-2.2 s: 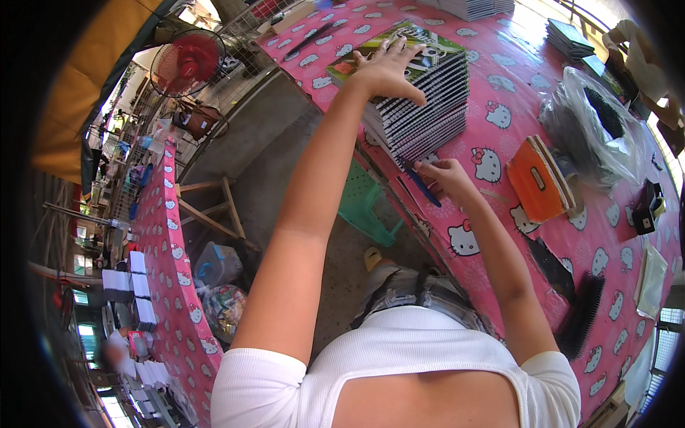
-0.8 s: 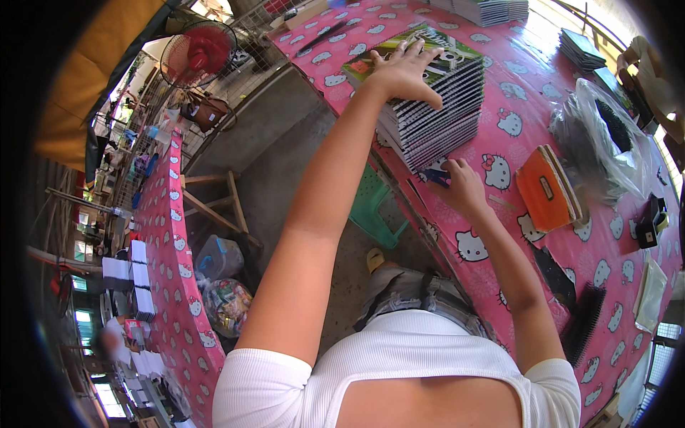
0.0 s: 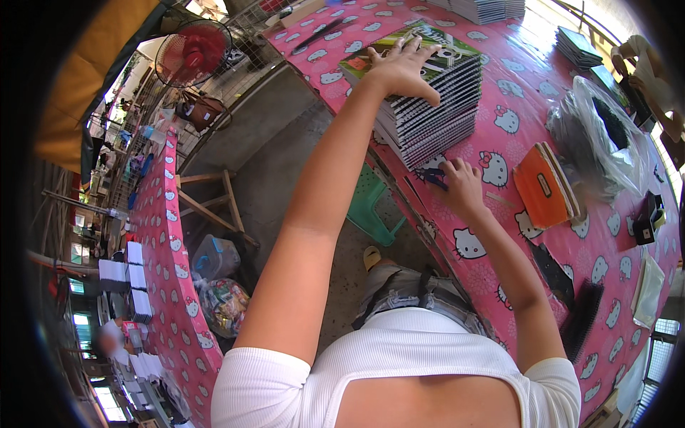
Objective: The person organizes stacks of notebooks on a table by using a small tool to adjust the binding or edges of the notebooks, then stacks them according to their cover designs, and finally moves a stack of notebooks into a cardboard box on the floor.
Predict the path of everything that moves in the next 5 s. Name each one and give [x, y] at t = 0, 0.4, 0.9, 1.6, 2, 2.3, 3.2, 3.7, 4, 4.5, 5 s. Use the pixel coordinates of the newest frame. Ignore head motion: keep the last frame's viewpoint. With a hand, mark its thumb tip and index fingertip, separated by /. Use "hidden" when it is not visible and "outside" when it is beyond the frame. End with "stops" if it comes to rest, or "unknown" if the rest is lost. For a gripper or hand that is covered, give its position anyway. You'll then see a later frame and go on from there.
blue-handled cutting pliers: [431, 177] [435, 185] [430, 177] [430, 177] [450, 187] [470, 181] [470, 181] [470, 181] [470, 181] [470, 181] [472, 195]
right hand: [430, 185]/[442, 166] [428, 174]/[440, 174] [429, 182]/[441, 175] [427, 183]/[441, 176] [451, 195]/[462, 182] [457, 160]/[465, 149] [485, 79]/[470, 87] [478, 138]/[457, 141] [480, 112]/[468, 112] [480, 112]/[484, 115] [463, 216]/[485, 187]

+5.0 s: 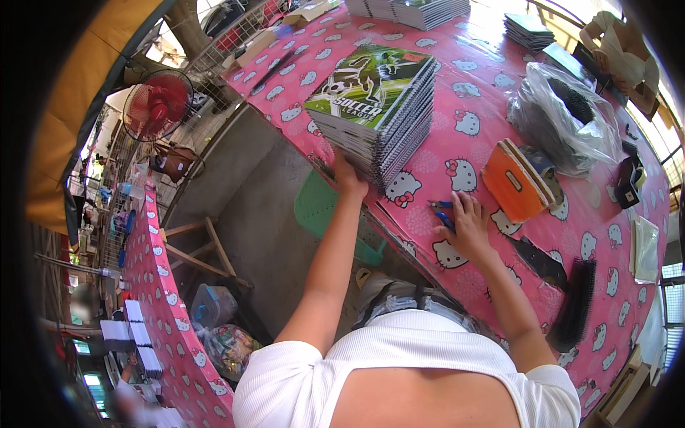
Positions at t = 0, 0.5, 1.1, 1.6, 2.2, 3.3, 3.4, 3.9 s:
blue-handled cutting pliers: [441, 211] [418, 154] [395, 144] [414, 152] [413, 153] [404, 154] [404, 158] [399, 165]
left hand: [336, 144]/[350, 135] [384, 147]/[362, 132] [379, 141]/[370, 137] [372, 137]/[358, 138] [376, 139]/[359, 137] [380, 142]/[361, 133] [377, 144]/[359, 135] [377, 147]/[361, 140]
right hand: [441, 227]/[456, 195] [417, 158]/[430, 142] [402, 145]/[419, 120] [404, 148]/[443, 140] [404, 149]/[441, 138] [399, 153]/[436, 138] [395, 159]/[434, 151] [398, 166]/[431, 162]

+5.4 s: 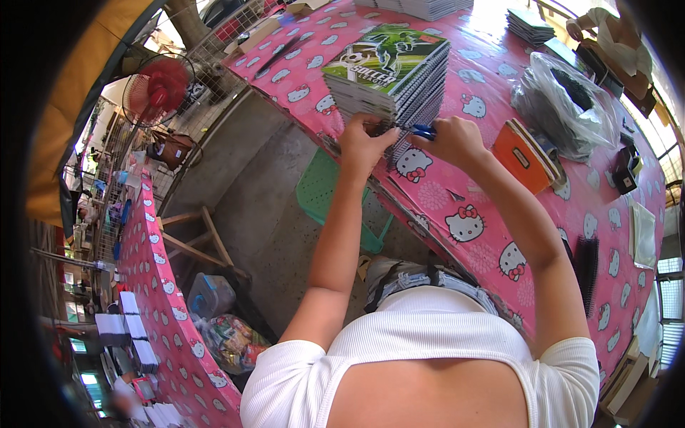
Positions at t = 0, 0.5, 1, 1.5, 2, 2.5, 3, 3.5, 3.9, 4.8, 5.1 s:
blue-handled cutting pliers: [421, 131] [416, 136] [422, 137] [419, 141] [422, 144] [422, 146] [417, 146] [413, 145] [420, 153] stops
left hand: [393, 131]/[377, 122] [390, 133]/[375, 124] [394, 139]/[379, 129] [389, 139]/[375, 130] [390, 142]/[376, 135] [390, 143]/[374, 136] [390, 147]/[376, 140] [392, 151]/[379, 140] [390, 150]/[378, 143] [393, 154]/[381, 148] [394, 155]/[384, 150]
right hand: [411, 138]/[442, 135] [408, 147]/[437, 143] [414, 148]/[440, 137] [412, 150]/[442, 145] [413, 151]/[442, 148] [414, 153]/[439, 146] [409, 156]/[435, 150] [408, 158]/[431, 140] [414, 160]/[438, 155] [410, 165]/[432, 159] [413, 160]/[433, 149]

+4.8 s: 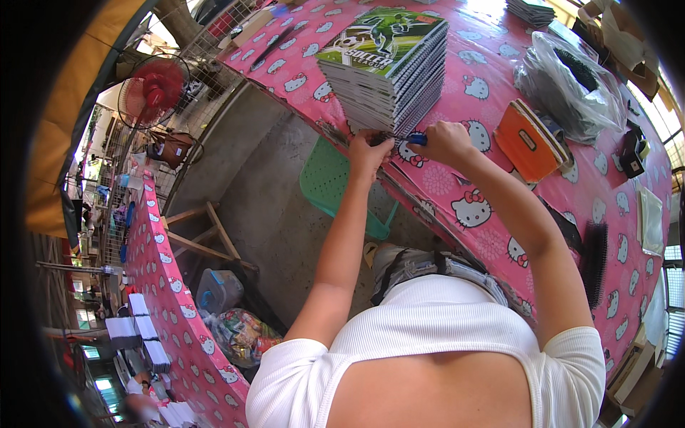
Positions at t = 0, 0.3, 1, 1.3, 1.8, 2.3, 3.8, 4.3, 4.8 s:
blue-handled cutting pliers: [414, 138] [418, 137] [414, 143] [419, 142] [418, 143] [418, 143] [479, 201] [473, 184] [424, 98]
left hand: [394, 139]/[382, 133] [396, 140]/[385, 135] [393, 143]/[383, 139] [395, 145]/[385, 139] [393, 148]/[380, 138] [392, 151]/[379, 142] [553, 66]/[544, 51] [453, 46]/[444, 12] [426, 63]/[439, 47]
right hand: [412, 150]/[435, 142] [415, 144]/[436, 132] [412, 155]/[434, 147] [415, 149]/[436, 137] [415, 151]/[435, 139] [418, 154]/[435, 140] [487, 185]/[461, 200] [482, 167]/[469, 178] [422, 105]/[428, 86]

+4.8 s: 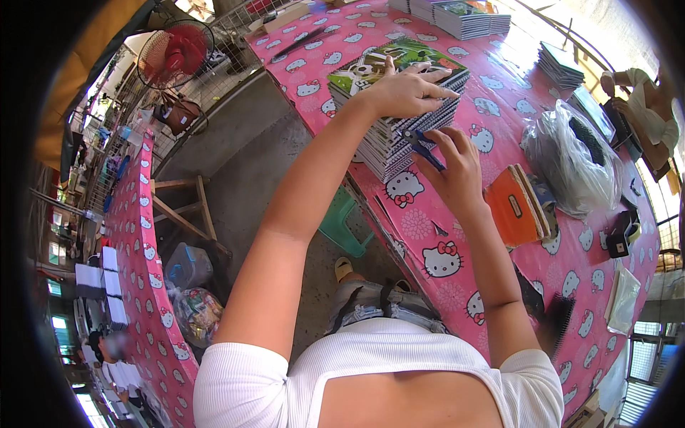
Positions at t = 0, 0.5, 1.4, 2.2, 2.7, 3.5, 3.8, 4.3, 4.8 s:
blue-handled cutting pliers: [423, 147] [423, 152] [419, 162] [421, 162] [419, 164] [417, 164] [416, 168] [410, 180] [410, 181]
left hand: [438, 108]/[456, 95] [419, 112]/[454, 103] [423, 121]/[456, 100] stops
right hand: [419, 153]/[431, 135] [418, 162]/[432, 140] [419, 156]/[420, 154] [417, 169]/[430, 147] [414, 172]/[426, 152] [410, 171]/[420, 159] [411, 174]/[419, 163] [408, 168]/[415, 173] [409, 169]/[414, 174]

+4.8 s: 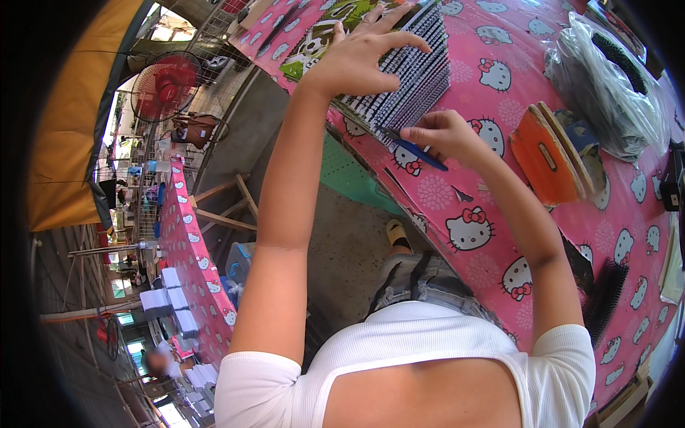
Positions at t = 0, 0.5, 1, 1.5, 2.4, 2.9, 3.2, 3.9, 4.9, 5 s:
blue-handled cutting pliers: [412, 148] [413, 141] [414, 148] [413, 157] [410, 141] [415, 144] [416, 140] [418, 145] [425, 156] [420, 143]
right hand: [405, 136]/[417, 138] [410, 153]/[418, 135] [408, 145]/[416, 139] [408, 147]/[414, 146] [408, 152]/[418, 132] [415, 153]/[421, 129] [419, 152]/[424, 129] [418, 155]/[422, 131] [412, 148]/[431, 148] [416, 154]/[427, 138]

